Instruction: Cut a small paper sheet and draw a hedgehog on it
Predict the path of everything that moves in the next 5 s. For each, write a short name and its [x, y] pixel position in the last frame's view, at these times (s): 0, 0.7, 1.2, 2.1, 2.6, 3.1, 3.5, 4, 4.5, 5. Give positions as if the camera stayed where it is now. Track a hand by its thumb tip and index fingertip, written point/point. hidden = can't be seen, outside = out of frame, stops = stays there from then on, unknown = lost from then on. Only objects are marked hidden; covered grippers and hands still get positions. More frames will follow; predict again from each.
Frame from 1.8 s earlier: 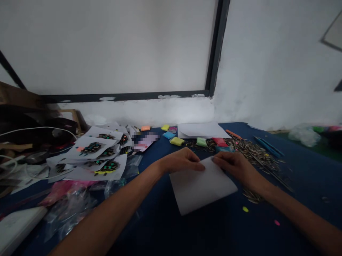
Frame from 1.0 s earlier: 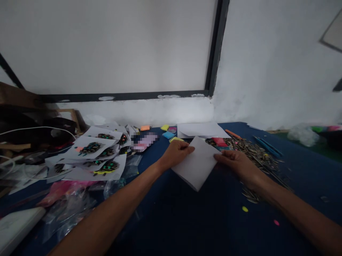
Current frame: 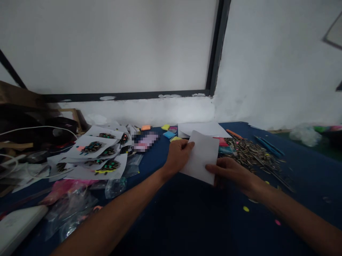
folded white paper sheet: [201, 157] [196, 152] [200, 153] [230, 136] [217, 138] [211, 137] [207, 144] [209, 149] [210, 157] [211, 152]
left hand: [194, 143]/[193, 151] [187, 139]/[185, 147] [192, 138]/[190, 144] [216, 161]/[211, 168] [208, 160]/[202, 164] [191, 144]/[190, 149] [204, 161]/[206, 146] [196, 147]/[199, 153] [202, 144]/[200, 150] [188, 136]/[189, 140]
right hand: [204, 164]/[208, 175] [205, 176]/[212, 181] [204, 172]/[206, 178] [212, 155]/[211, 164] [227, 142]/[229, 150] [226, 145]/[233, 153] [221, 149]/[224, 156] [230, 142]/[232, 148] [224, 147]/[224, 153] [229, 143]/[227, 146]

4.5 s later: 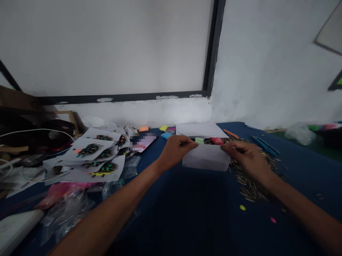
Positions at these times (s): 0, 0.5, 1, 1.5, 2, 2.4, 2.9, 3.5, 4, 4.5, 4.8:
folded white paper sheet: [207, 157] [208, 152] [189, 150] [179, 168] [182, 169] [182, 167] stops
slim metal craft knife: hidden hidden hidden hidden hidden [239, 143] [216, 162] [213, 161] [211, 159] [208, 156] [206, 159]
left hand: [199, 144]/[197, 150] [185, 136]/[186, 140] [180, 144]/[182, 137] [176, 156]/[186, 149] [186, 164]/[180, 157] [187, 164]/[186, 156] [187, 164]/[185, 156] [188, 163]/[189, 155] stops
right hand: [220, 147]/[220, 152] [225, 143]/[223, 146] [238, 143]/[238, 146] [256, 162]/[260, 163] [257, 152]/[260, 156] [237, 146]/[236, 145] [216, 163]/[210, 163] [210, 162]/[212, 169] [209, 164]/[213, 170] [199, 158]/[198, 163] [199, 161]/[196, 163]

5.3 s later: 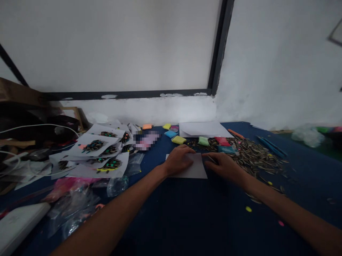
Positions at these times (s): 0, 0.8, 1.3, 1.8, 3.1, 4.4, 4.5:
folded white paper sheet: [186, 166] [186, 166] [187, 168] [189, 168] [197, 167] [197, 170] [197, 170]
slim metal craft knife: [212, 159] [212, 160] [212, 160] [213, 159] [219, 153] stops
left hand: [191, 161]/[196, 154] [191, 160]/[196, 153] [191, 157]/[192, 158] [195, 153]/[196, 156] [194, 152]/[197, 152] [198, 153]/[200, 153] [198, 153]/[201, 152]
right hand: [205, 162]/[201, 164] [205, 164]/[198, 160] [204, 163]/[200, 159] [203, 162]/[203, 167] [206, 156]/[213, 161] [208, 154]/[212, 158] [208, 153]/[214, 158]

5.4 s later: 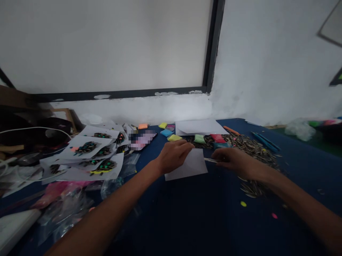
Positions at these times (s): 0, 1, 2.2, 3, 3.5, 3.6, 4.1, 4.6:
folded white paper sheet: [186, 164] [184, 167] [179, 161] stops
left hand: [191, 148]/[194, 148] [198, 164]/[199, 160] [196, 166]/[198, 155] stops

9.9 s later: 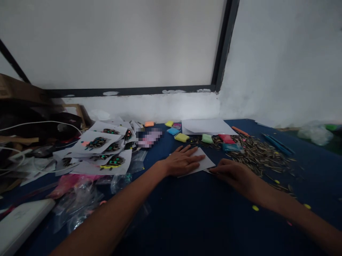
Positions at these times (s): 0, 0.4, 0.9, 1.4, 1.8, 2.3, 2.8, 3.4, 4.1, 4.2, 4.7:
right hand: [214, 173]/[208, 176] [219, 171]/[210, 172] [221, 172]/[212, 173] [219, 173]/[211, 174] [218, 173]/[209, 175] stops

